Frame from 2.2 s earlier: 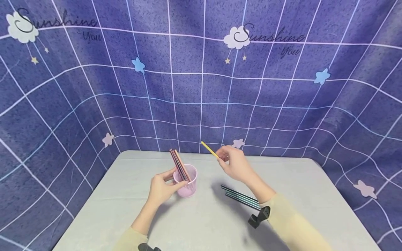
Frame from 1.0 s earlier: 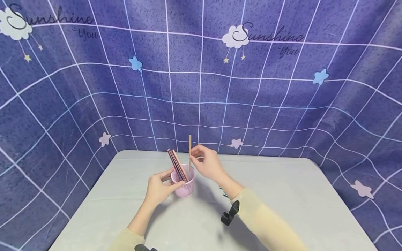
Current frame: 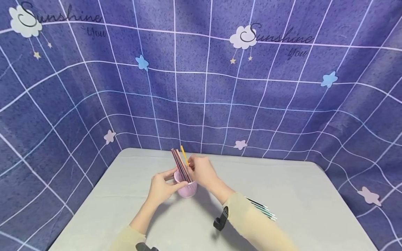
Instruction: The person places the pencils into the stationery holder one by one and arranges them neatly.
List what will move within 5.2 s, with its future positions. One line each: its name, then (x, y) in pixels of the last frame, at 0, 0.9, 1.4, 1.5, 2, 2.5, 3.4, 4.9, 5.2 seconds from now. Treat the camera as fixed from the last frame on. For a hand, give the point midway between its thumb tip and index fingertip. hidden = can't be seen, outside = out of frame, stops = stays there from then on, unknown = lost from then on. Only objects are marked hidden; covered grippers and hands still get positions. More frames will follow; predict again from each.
black pencil: (247, 199) (247, 199) (247, 199) (247, 199) (247, 199) (247, 199) (246, 198) (223, 155) (211, 148)
right hand: (184, 165) (195, 159) (213, 158) (217, 159) (233, 167) (237, 181) (237, 196) (218, 156) (207, 148)

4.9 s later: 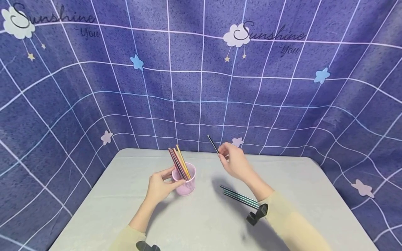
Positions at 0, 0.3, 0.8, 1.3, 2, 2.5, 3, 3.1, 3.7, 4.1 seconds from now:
black pencil: (218, 152) (207, 145) (191, 149) (188, 156) (186, 160) stops
right hand: (215, 154) (203, 146) (188, 150) (185, 155) (182, 158) (181, 160) (196, 159) (202, 159) (230, 184) (236, 192)

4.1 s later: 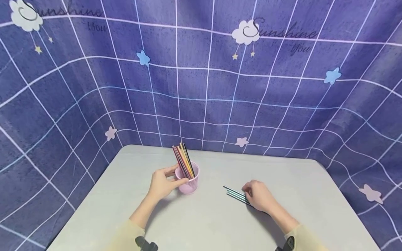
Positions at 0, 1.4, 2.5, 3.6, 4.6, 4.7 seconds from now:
dark blue pencil: (246, 196) (243, 184) (208, 143) (191, 157) (189, 161) (189, 161)
right hand: (240, 193) (239, 186) (204, 145) (188, 157) (197, 160) (200, 161)

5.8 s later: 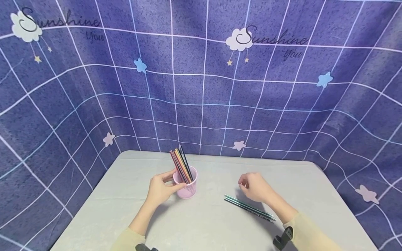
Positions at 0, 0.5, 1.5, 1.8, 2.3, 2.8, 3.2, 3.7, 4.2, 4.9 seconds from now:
green pencil: (248, 206) (247, 206) (240, 173) (225, 161) (202, 151) (188, 156) (187, 164) (183, 168) stops
right hand: (236, 185) (238, 202) (234, 170) (220, 160) (199, 150) (184, 155) (183, 163) (180, 168) (180, 169) (204, 164)

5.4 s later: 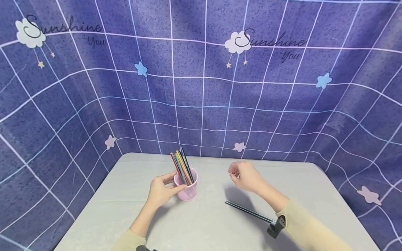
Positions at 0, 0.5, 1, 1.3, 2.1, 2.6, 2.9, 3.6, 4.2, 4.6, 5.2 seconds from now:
teal green pencil: (250, 212) (250, 212) (250, 212) (247, 213) (246, 202) (241, 178) (225, 166) (198, 155) (189, 163) (187, 167) (184, 169)
right hand: (227, 174) (239, 188) (241, 203) (239, 208) (240, 200) (233, 173) (220, 162) (196, 153) (186, 161) (184, 166) (181, 169)

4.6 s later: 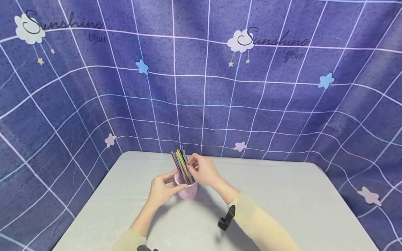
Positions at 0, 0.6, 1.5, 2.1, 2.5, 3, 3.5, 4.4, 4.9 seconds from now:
dark navy pencil: (248, 215) (248, 215) (248, 215) (248, 215) (248, 215) (247, 211) (247, 210) (236, 176) (217, 162)
right hand: (185, 165) (181, 168) (208, 165) (231, 178) (238, 192) (237, 209) (238, 207) (227, 172) (209, 157)

